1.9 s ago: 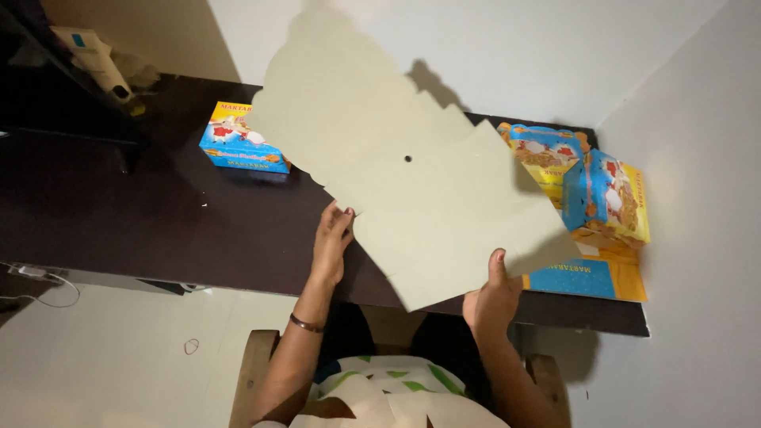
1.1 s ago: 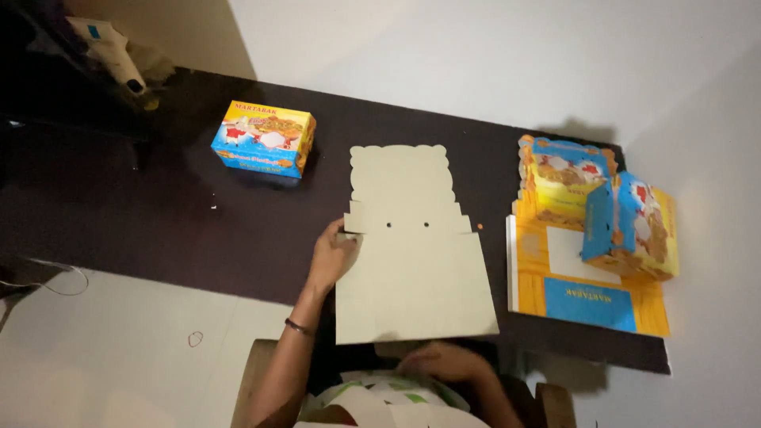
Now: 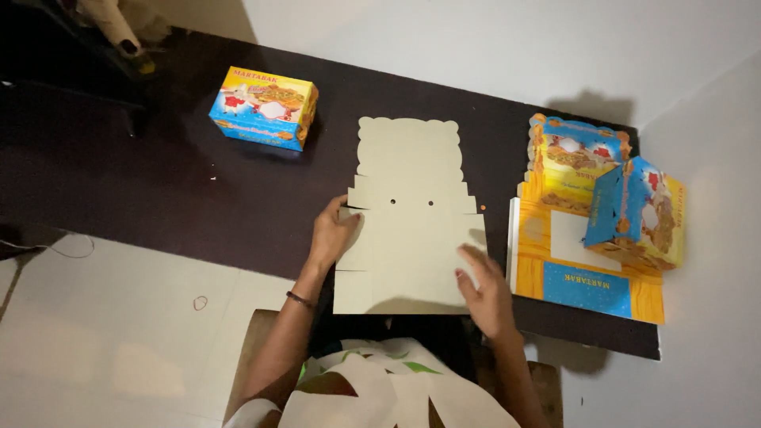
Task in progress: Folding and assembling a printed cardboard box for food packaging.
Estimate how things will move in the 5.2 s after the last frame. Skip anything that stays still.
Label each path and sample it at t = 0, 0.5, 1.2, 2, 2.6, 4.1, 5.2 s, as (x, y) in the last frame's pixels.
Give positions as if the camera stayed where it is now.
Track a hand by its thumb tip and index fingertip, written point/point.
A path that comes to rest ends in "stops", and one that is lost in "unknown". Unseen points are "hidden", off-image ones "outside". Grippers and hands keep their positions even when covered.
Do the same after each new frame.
left hand: (359, 215)/(352, 196) (323, 237)/(325, 214) (347, 257)/(342, 232) (334, 239)/(330, 216) (334, 240)/(329, 207) (354, 207)/(346, 188) (399, 168)/(365, 149)
right hand: (458, 274)/(458, 249) (461, 273)/(469, 251) (466, 263)/(469, 246) (476, 260)/(477, 245) (370, 264)/(383, 230) (378, 259)/(387, 226) (369, 272)/(388, 235)

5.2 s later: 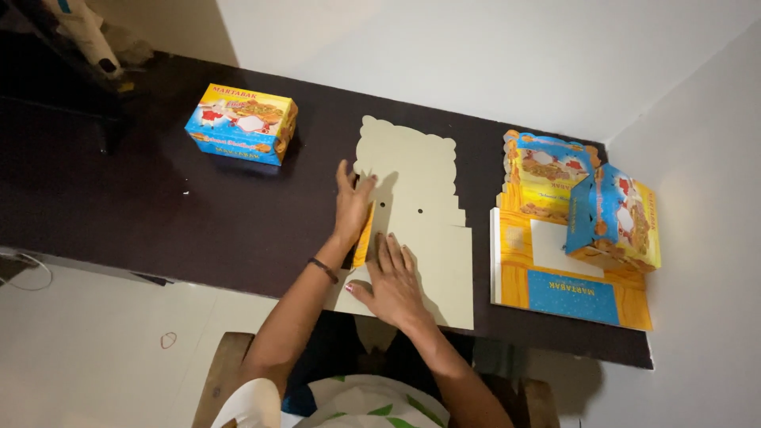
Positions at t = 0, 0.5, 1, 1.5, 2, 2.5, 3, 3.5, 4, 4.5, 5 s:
left hand: (375, 177)/(342, 162) (414, 205)/(388, 173) (406, 175)/(388, 153) (404, 159)/(379, 137) (392, 144)/(363, 127) (362, 130)/(346, 118) (360, 125)/(360, 123) (397, 146)/(384, 135) (420, 157)/(390, 132) (404, 150)/(388, 141) (397, 151)/(391, 145)
right hand: (346, 285)/(366, 249) (345, 284)/(364, 249) (349, 286)/(364, 251) (346, 288)/(364, 250) (343, 285)/(363, 248) (344, 284)/(362, 243) (347, 286)/(364, 255) (348, 286)/(363, 248) (352, 288)/(364, 256) (441, 280)/(456, 256) (473, 263)/(472, 251)

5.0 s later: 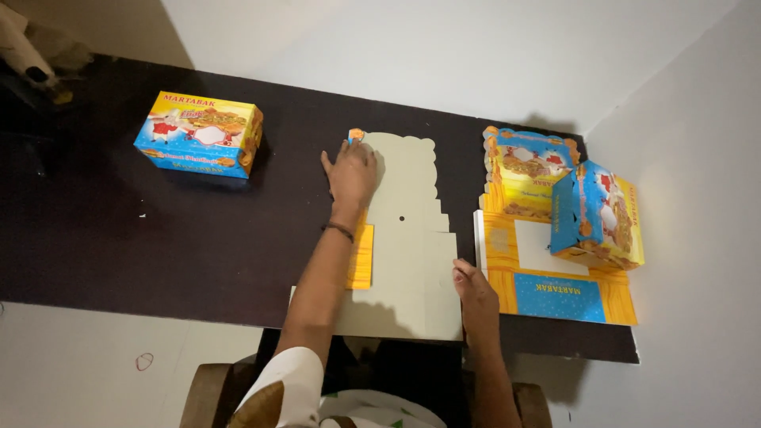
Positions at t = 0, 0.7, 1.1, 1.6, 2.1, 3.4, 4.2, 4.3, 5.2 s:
die-cut printed cardboard box blank: (391, 232) (384, 232) (382, 236) (378, 239) (366, 247) (372, 240) stops
left hand: (372, 154)/(366, 147) (297, 236)/(304, 212) (293, 298)/(283, 276) (306, 300)/(293, 298) (290, 310)/(287, 313) (348, 341)/(329, 296) (377, 357)/(353, 294) (377, 355)/(357, 292) (323, 318)/(315, 287)
right hand: (458, 271)/(456, 257) (443, 288)/(442, 271) (437, 291)/(436, 275) (434, 289)/(432, 271) (430, 290)/(430, 273) (420, 293)/(420, 275) (420, 294)/(420, 274) (420, 295)/(420, 274) (446, 305)/(446, 285)

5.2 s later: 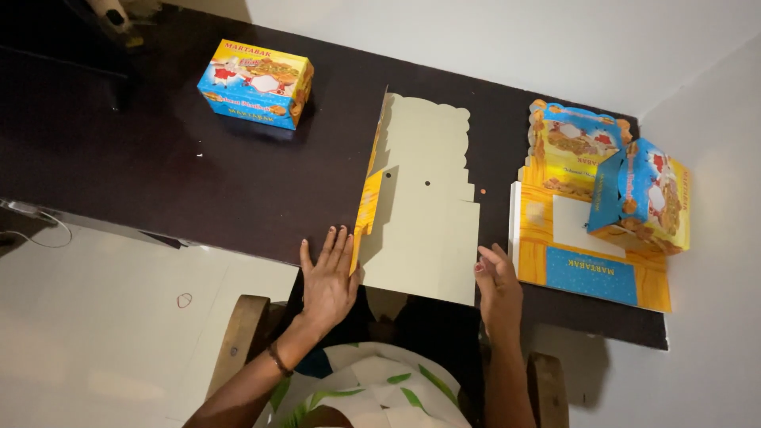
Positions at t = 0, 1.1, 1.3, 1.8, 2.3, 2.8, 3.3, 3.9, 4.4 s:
die-cut printed cardboard box blank: (416, 195) (383, 196) (381, 194) (374, 203) (367, 204) (370, 197) stops
left hand: (359, 265)/(353, 237) (286, 199)/(270, 163) (317, 279)/(335, 240) (301, 281)/(316, 265) (295, 275)/(304, 263) (295, 261)/(293, 261) (290, 246)/(269, 228) (320, 262)/(338, 247) (352, 281)/(342, 233)
right hand: (479, 265)/(481, 247) (428, 261)/(420, 222) (413, 260)/(404, 225) (394, 273)/(391, 238) (386, 265)/(376, 247) (369, 226)/(375, 222) (362, 216)/(371, 206) (357, 221)/(367, 201) (352, 242)/(350, 227)

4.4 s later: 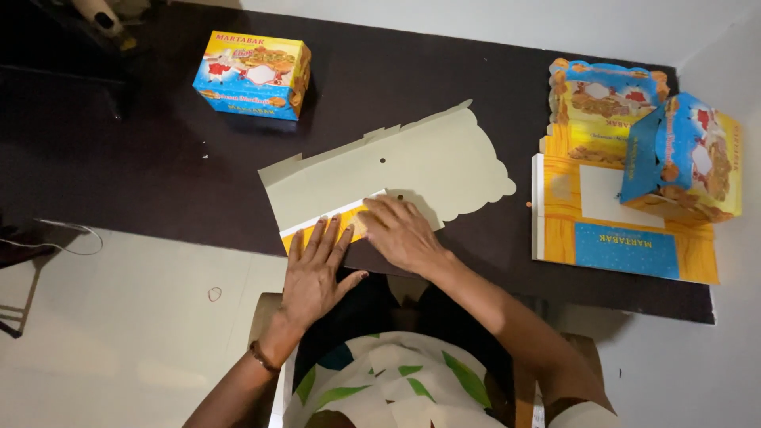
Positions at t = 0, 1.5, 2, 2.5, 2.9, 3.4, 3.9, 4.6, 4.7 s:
die-cut printed cardboard box blank: (380, 181) (363, 188) (362, 185) (363, 186) (364, 186) (365, 181) stops
left hand: (367, 273)/(353, 226) (386, 260)/(387, 236) (376, 233)/(372, 228) (372, 228)/(366, 227) (375, 236)/(377, 233) (376, 221)/(376, 205) (393, 242)/(421, 234) (414, 216)/(428, 194) (414, 218)/(425, 194)
right hand: (365, 233)/(362, 218) (466, 239)/(463, 208) (466, 236)/(464, 209) (459, 233)/(454, 223) (458, 231)/(458, 231) (457, 216)/(459, 215) (458, 217)/(458, 213) (453, 210)/(455, 200) (450, 209)/(455, 196)

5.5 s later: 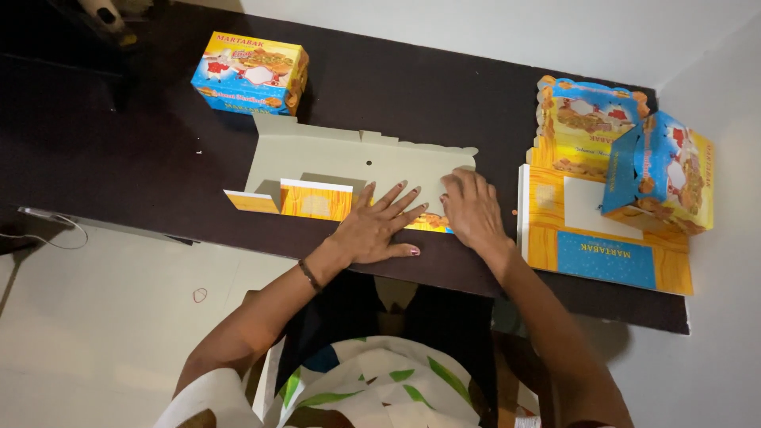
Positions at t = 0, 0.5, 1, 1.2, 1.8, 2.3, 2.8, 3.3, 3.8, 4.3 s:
die-cut printed cardboard box blank: (357, 177) (357, 178) (356, 177) (356, 177) (358, 177) (376, 195) (420, 174) (412, 169) stops
left hand: (418, 254)/(428, 207) (420, 253)/(428, 208) (416, 251)/(419, 212) (416, 244)/(427, 205) (435, 233)/(443, 224) (429, 274)/(430, 278) (388, 263)/(393, 263) (378, 277)/(384, 263) (374, 280)/(384, 270) (373, 267)/(375, 266)
right hand: (443, 198)/(444, 180) (445, 216)/(447, 187) (408, 255)/(413, 204) (447, 212)/(450, 184) (485, 210)/(470, 186) (493, 243)/(470, 234) (464, 281)/(459, 272) (437, 279)/(436, 269) (458, 281)/(459, 255) (464, 278)/(461, 255)

